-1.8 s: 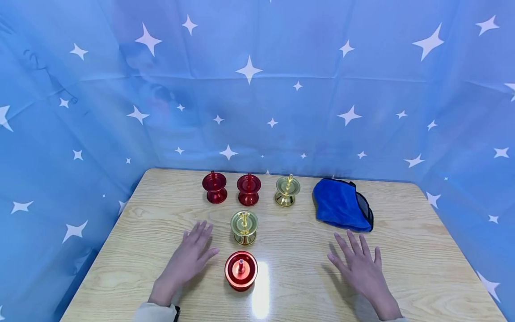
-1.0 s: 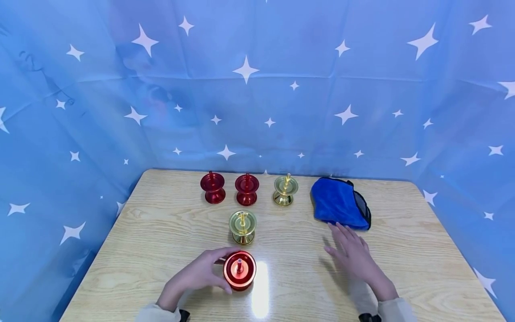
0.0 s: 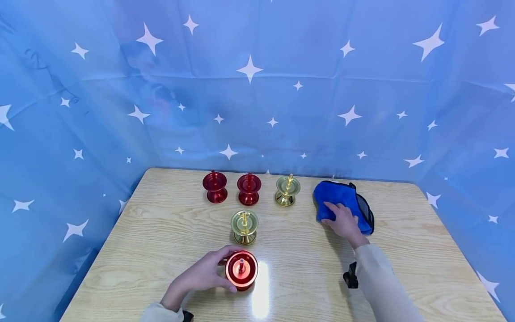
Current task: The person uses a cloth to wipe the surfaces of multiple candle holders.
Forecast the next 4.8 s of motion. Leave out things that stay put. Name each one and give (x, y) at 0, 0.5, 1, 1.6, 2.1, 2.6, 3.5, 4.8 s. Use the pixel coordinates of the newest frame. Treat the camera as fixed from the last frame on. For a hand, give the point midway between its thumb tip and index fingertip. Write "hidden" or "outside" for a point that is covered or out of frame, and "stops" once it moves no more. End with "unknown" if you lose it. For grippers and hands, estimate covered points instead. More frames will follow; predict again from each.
red metal candle holder: (241, 271) (244, 268) (252, 254) (275, 231) (274, 230) (275, 235) (277, 237) (281, 235)
blue cloth with black trim: (342, 205) (342, 213) (335, 216) (308, 234) (302, 244) (296, 249) (294, 252) (308, 245)
left hand: (247, 269) (250, 267) (259, 254) (283, 230) (286, 230) (287, 233) stops
right hand: (331, 211) (329, 224) (338, 221) (322, 222) (303, 230) (296, 235) (292, 238) (312, 227)

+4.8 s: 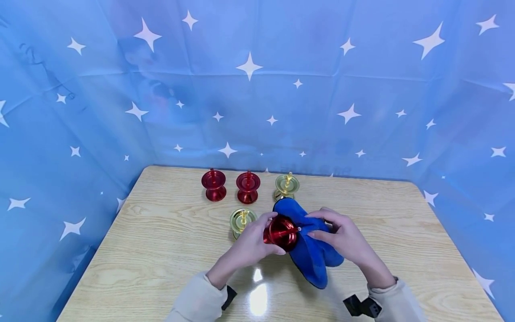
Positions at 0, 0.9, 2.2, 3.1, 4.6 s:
red metal candle holder: (281, 233) (279, 238) (275, 226) (283, 244) (277, 231)
blue cloth with black trim: (308, 243) (297, 251) (297, 243) (300, 245) (295, 257)
right hand: (311, 225) (294, 240) (304, 227) stops

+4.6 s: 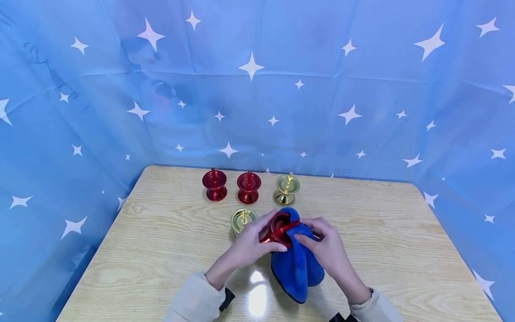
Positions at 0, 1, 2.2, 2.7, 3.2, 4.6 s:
red metal candle holder: (278, 231) (275, 229) (277, 234) (278, 236) (284, 250) (274, 228)
blue cloth with black trim: (296, 257) (293, 256) (293, 257) (295, 255) (294, 238) (295, 250)
left hand: (289, 226) (285, 228) (288, 227) (289, 234) (291, 248) (280, 224)

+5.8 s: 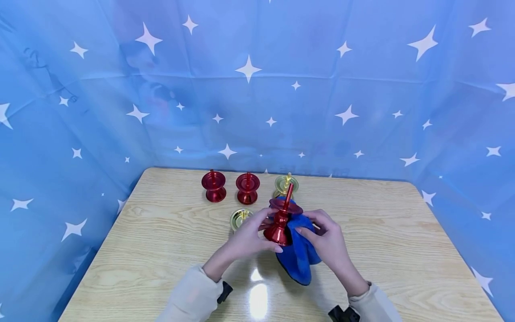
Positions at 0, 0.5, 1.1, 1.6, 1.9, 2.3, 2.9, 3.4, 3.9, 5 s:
blue cloth with black trim: (298, 246) (294, 245) (297, 248) (292, 250) (296, 250) (293, 252) (294, 249) (290, 253) (297, 248) (297, 249)
right hand: (304, 222) (301, 223) (298, 226) (304, 224) (302, 227) (304, 226) (299, 231) (305, 225) (299, 231) (298, 232)

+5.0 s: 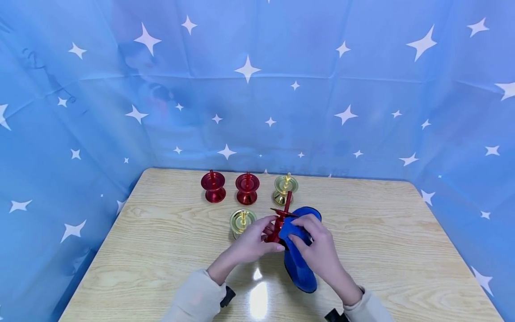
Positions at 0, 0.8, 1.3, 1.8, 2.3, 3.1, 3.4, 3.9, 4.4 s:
red metal candle holder: (278, 225) (279, 231) (282, 231) (282, 231) (279, 231) (279, 241) (260, 256) (244, 267) (239, 274)
blue cloth with black trim: (297, 250) (294, 253) (295, 249) (295, 254) (296, 250) (297, 252) (308, 241) (321, 236) (322, 237)
left hand: (288, 231) (291, 236) (285, 234) (286, 234) (284, 235) (278, 230) (262, 247) (245, 263) (239, 267)
right hand: (298, 232) (300, 234) (304, 232) (304, 232) (300, 238) (305, 241) (327, 229) (343, 221) (345, 221)

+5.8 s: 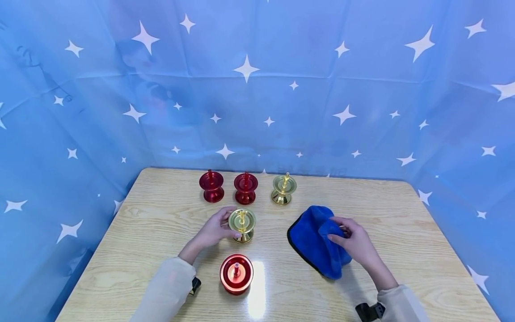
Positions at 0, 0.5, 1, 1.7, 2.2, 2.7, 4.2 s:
gold metal candle holder: (241, 225) (236, 213) (259, 214) (266, 218) stops
blue cloth with black trim: (318, 241) (314, 238) (301, 216) (289, 230) (286, 238) (287, 242) (287, 233)
left hand: (245, 221) (240, 210) (266, 211) (277, 215) (280, 219) (279, 221) (276, 214)
right hand: (336, 227) (332, 220) (321, 203) (293, 217) (287, 221) (285, 223) (286, 218)

